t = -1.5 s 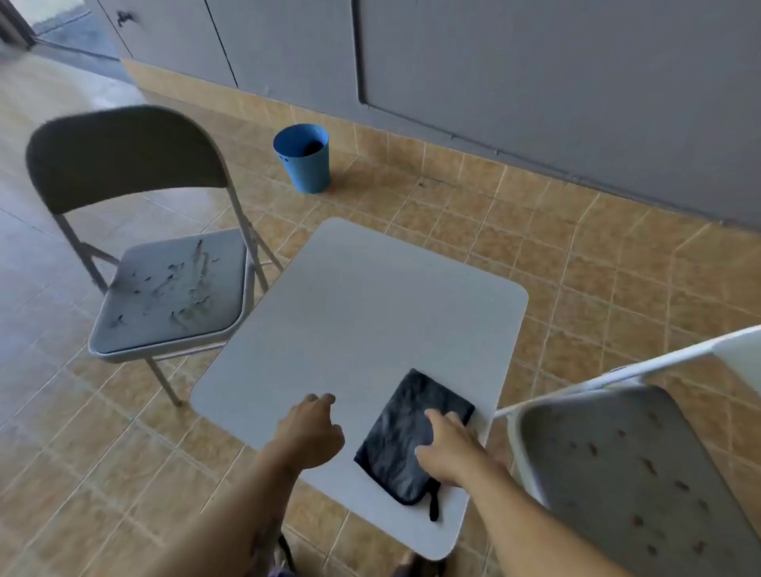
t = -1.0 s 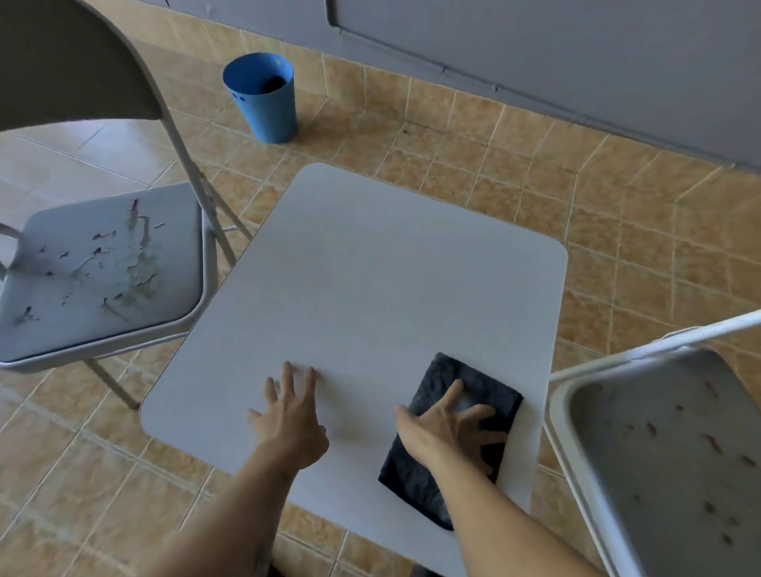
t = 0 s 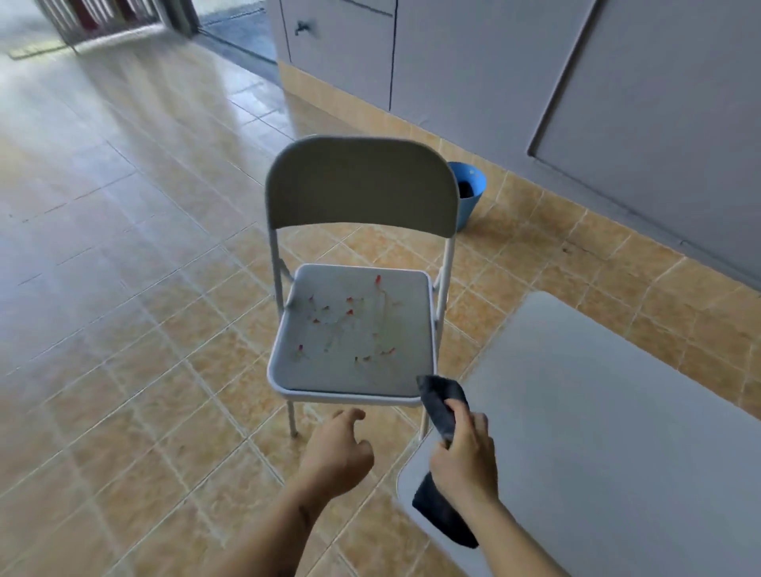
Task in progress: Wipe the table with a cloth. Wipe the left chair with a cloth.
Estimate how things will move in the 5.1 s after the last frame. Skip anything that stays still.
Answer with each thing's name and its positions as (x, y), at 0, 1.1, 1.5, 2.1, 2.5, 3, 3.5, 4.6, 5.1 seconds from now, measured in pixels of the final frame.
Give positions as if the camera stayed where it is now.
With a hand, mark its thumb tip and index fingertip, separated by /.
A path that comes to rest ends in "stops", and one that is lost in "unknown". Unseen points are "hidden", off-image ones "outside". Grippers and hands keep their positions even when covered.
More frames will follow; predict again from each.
dark gray cloth: (442, 452) (314, 351) (382, 346) (335, 320) (357, 322) (357, 296) (349, 322) (397, 279) (374, 288)
left hand: (361, 443)/(363, 413) (275, 344)/(283, 325) (298, 344)/(294, 327) (300, 352)/(289, 329) (301, 354)/(289, 330) (301, 352)/(289, 328) (313, 314)/(307, 297) (315, 322)/(311, 300) (316, 319)/(311, 299)
right hand: (443, 439)/(443, 403) (300, 379)/(303, 349) (378, 368)/(379, 351) (337, 332)/(325, 308) (349, 333)/(347, 311) (354, 308)/(348, 284) (344, 337)/(333, 309) (390, 289)/(392, 266) (374, 299)/(365, 278)

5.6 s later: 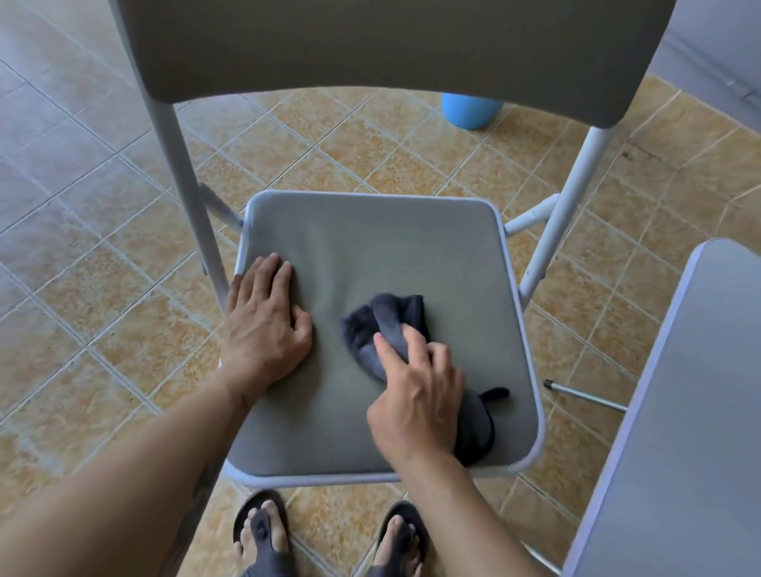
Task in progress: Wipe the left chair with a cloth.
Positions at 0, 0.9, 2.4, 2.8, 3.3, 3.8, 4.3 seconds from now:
dark gray cloth: (410, 363) (282, 314) (488, 354) (475, 297) (457, 287) (455, 382) (516, 477)
left hand: (300, 311)/(285, 268) (246, 402)/(221, 347) (342, 371)/(319, 319) (343, 371)/(320, 315) (343, 372)/(318, 315) (343, 371)/(321, 315) (384, 383)/(381, 324)
right hand: (390, 392)/(379, 340) (287, 331)/(252, 288) (466, 369)/(463, 320) (472, 312)/(458, 267) (459, 303)/(440, 265) (458, 408)/(438, 360) (526, 493)/(507, 421)

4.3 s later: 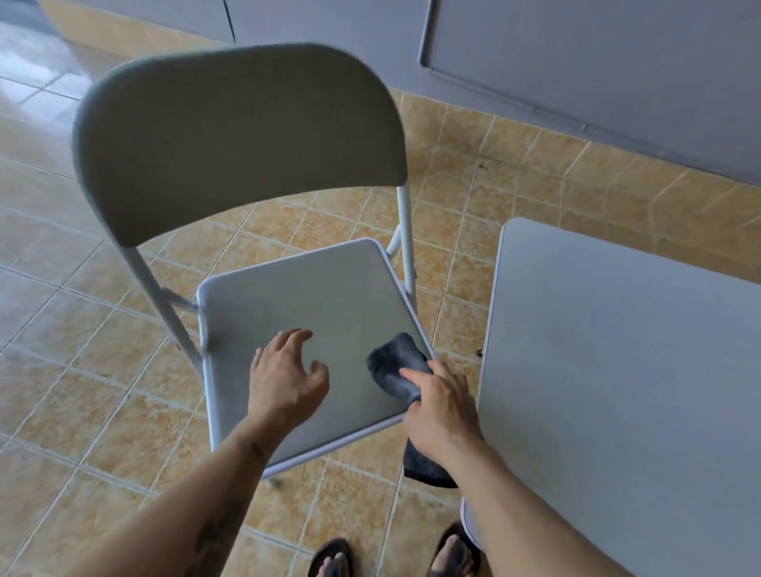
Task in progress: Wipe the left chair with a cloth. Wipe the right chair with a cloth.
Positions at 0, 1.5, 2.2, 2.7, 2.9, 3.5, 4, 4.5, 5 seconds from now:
dark gray cloth: (413, 393) outside outside outside outside outside outside outside outside
left hand: (318, 364)/(310, 335) outside outside outside outside outside outside outside outside
right hand: (418, 398)/(401, 365) outside outside outside outside outside outside outside outside

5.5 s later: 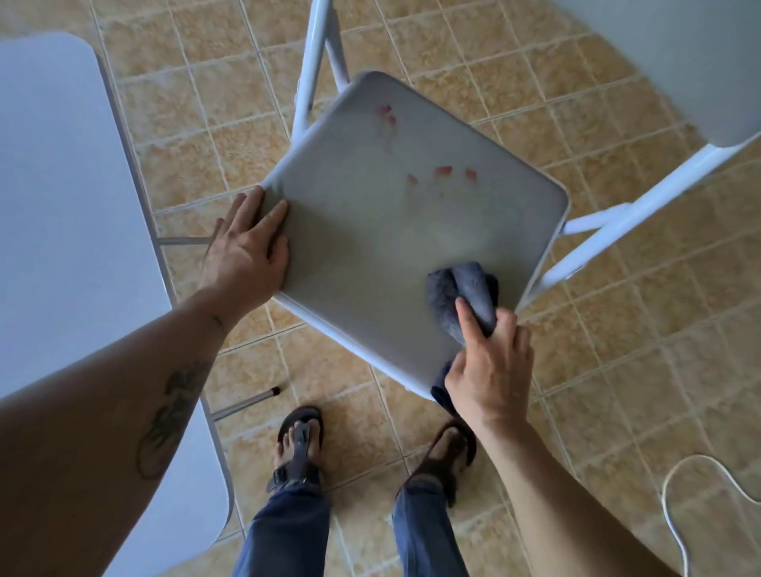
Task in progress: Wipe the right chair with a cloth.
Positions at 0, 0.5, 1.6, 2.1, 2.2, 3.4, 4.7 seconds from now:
dark gray cloth: (466, 333) (356, 311) (461, 212) (493, 158) (469, 166) (485, 138) (468, 212)
left hand: (283, 239)/(282, 208) (277, 238)/(279, 206) (333, 218)/(304, 176) stops
right hand: (468, 358)/(463, 304) (354, 343)/(342, 289) (445, 232)/(434, 195) (489, 173)/(482, 137) (461, 181)/(450, 147) (482, 155)/(474, 118) (467, 231)/(454, 193)

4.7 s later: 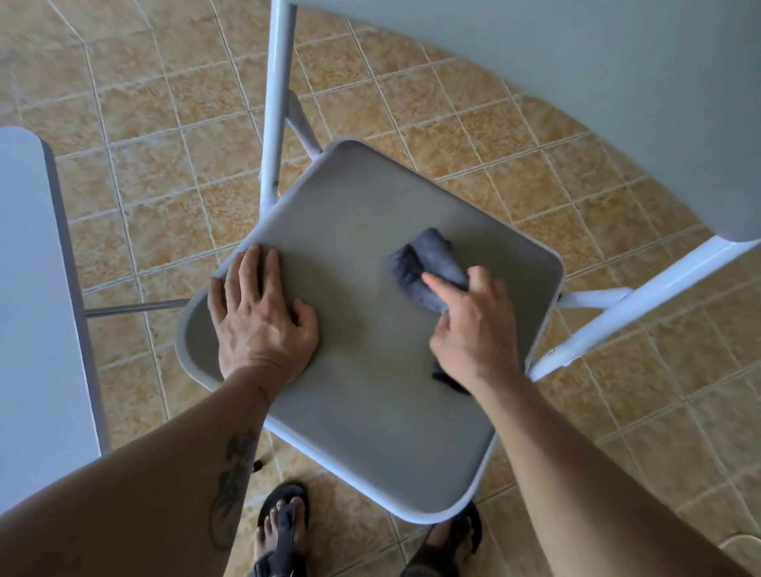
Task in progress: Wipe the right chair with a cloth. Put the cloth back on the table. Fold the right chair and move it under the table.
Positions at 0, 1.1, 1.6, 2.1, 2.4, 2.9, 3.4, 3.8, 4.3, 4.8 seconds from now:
dark gray cloth: (446, 297) (398, 402) (424, 441) outside outside outside outside outside stops
left hand: (299, 303)/(270, 255) (270, 350)/(263, 302) (233, 400)/(254, 364) outside outside outside outside outside unknown
right hand: (448, 315)/(432, 271) (368, 438)/(370, 375) (412, 441)/(410, 383) outside outside outside outside/(3, 487) outside unknown

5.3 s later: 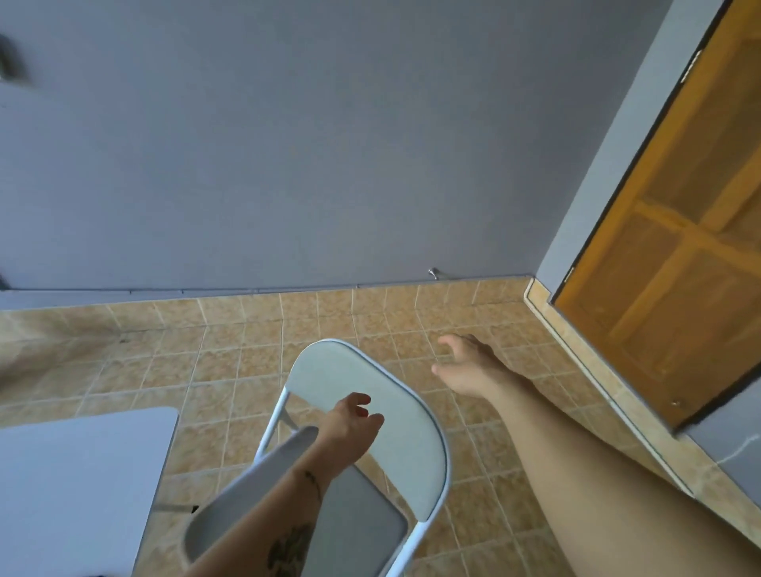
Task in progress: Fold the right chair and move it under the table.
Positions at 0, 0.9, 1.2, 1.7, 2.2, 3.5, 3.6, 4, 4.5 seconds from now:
gray folding chair with white frame: (339, 488) (338, 494) (335, 487) (314, 460) (267, 470) (200, 503) (196, 504) (172, 528) hidden
left hand: (377, 414)/(370, 396) (445, 412)/(387, 399) (444, 418)/(385, 400) (406, 446)/(368, 412) (334, 487)/(309, 456) (187, 569)/(196, 560) outside/(155, 553) outside outside
right hand: (438, 364)/(438, 338) (388, 386)/(385, 383) (393, 386)/(391, 387) (370, 399)/(370, 396) (310, 429)/(313, 425) (246, 449)/(259, 434) (227, 453)/(239, 429) (32, 449)/(41, 404) outside

